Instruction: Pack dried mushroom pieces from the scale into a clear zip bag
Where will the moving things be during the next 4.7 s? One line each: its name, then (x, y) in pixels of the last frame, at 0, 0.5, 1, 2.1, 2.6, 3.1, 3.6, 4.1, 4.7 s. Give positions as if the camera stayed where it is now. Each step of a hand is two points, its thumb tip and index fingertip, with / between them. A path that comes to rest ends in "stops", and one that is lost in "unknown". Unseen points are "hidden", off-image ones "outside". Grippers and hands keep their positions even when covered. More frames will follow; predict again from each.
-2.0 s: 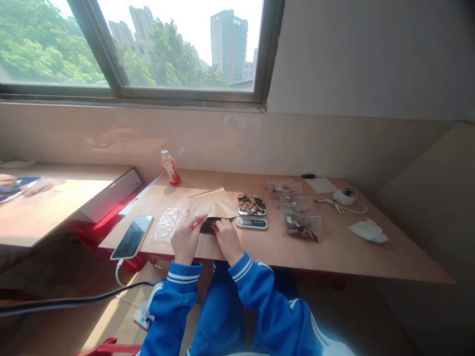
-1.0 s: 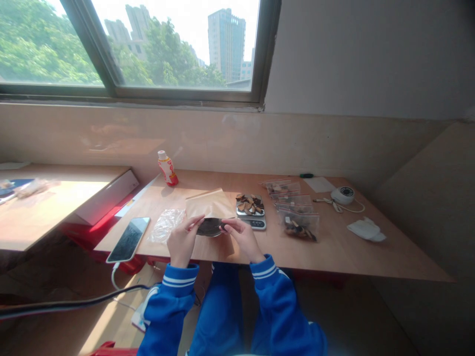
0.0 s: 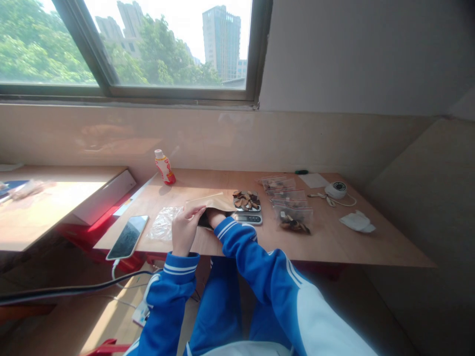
brown kraft paper pouch: (210, 206) (211, 206) (210, 206) (202, 202) (202, 201) (205, 199) (207, 201) (204, 195) (204, 195)
clear zip bag: (164, 223) (164, 223) (164, 223) (164, 223) (164, 223) (164, 223) (164, 223) (163, 223) (184, 221)
left hand: (204, 210)/(205, 208) (208, 213)/(210, 211) (204, 214)/(206, 211) (196, 222)/(197, 220) (197, 219)/(199, 219) (202, 218)/(202, 217) (202, 217)/(201, 215) (182, 216)/(184, 211) (187, 231)/(184, 229)

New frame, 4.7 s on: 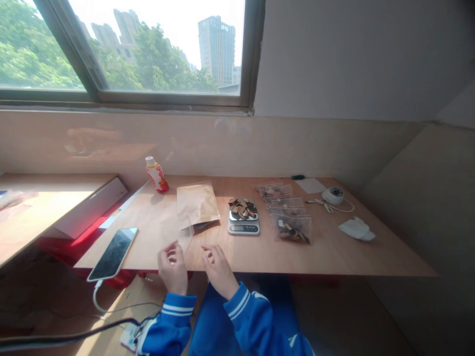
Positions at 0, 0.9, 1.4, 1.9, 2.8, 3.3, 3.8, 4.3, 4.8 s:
clear zip bag: (175, 235) (227, 241) (220, 232) (222, 234) stops
left hand: (178, 246)/(175, 244) (209, 238)/(208, 237) (211, 229)/(210, 227) (213, 229)/(212, 226) (216, 230)/(215, 226) stops
right hand: (205, 257)/(201, 249) (242, 236)/(245, 242) (274, 235)/(267, 242) (251, 213)/(251, 205) (236, 212)/(234, 206) (236, 221)/(235, 217) (241, 214)/(237, 215) (233, 216)/(227, 212) (236, 217)/(230, 216)

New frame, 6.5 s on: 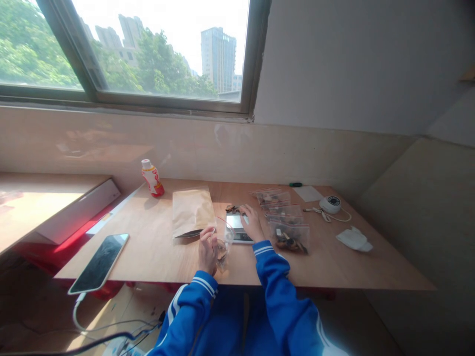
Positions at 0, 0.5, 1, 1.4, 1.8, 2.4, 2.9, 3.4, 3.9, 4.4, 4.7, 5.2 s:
right hand: (241, 216)/(239, 207) (244, 215)/(240, 208) (226, 228)/(222, 218) (239, 220)/(237, 213) (235, 221)/(234, 214) (233, 214)/(227, 208) (236, 213)/(231, 212) (234, 230)/(229, 226) (230, 234)/(228, 234) (225, 214)/(219, 211) (219, 219)/(220, 217) (223, 220)/(219, 214)

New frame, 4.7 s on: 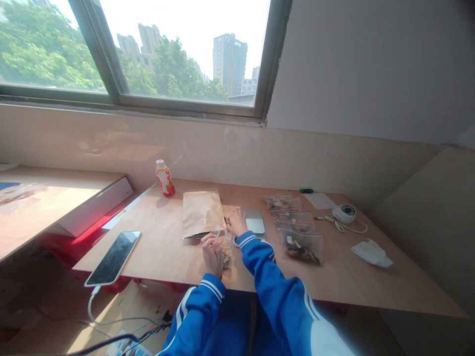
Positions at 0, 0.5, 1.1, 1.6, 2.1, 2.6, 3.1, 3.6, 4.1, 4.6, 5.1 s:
clear zip bag: (226, 252) (225, 253) (226, 249) (242, 251) (248, 256) stops
dried mushroom pieces: (226, 255) (226, 257) (227, 253) (242, 256) (247, 262) stops
right hand: (228, 222)/(229, 220) (233, 223)/(229, 217) (233, 238)/(229, 234) (263, 241)/(256, 239) (267, 241)/(264, 242) stops

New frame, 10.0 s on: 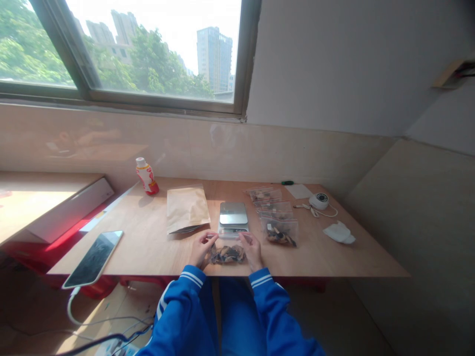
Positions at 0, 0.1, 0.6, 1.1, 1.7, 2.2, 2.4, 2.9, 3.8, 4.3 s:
clear zip bag: (228, 249) (228, 249) (225, 251) (225, 252) (222, 251) (220, 251) stops
dried mushroom pieces: (227, 255) (227, 255) (225, 257) (224, 257) (221, 256) (220, 256) stops
right hand: (240, 234)/(240, 234) (240, 235)/(240, 234) (239, 236)/(236, 235) (236, 237)/(236, 238) (231, 238)/(228, 236) (226, 239)/(226, 238) (226, 238)/(226, 238) (227, 237)/(227, 237) (222, 236)/(222, 237) (220, 237)/(221, 237)

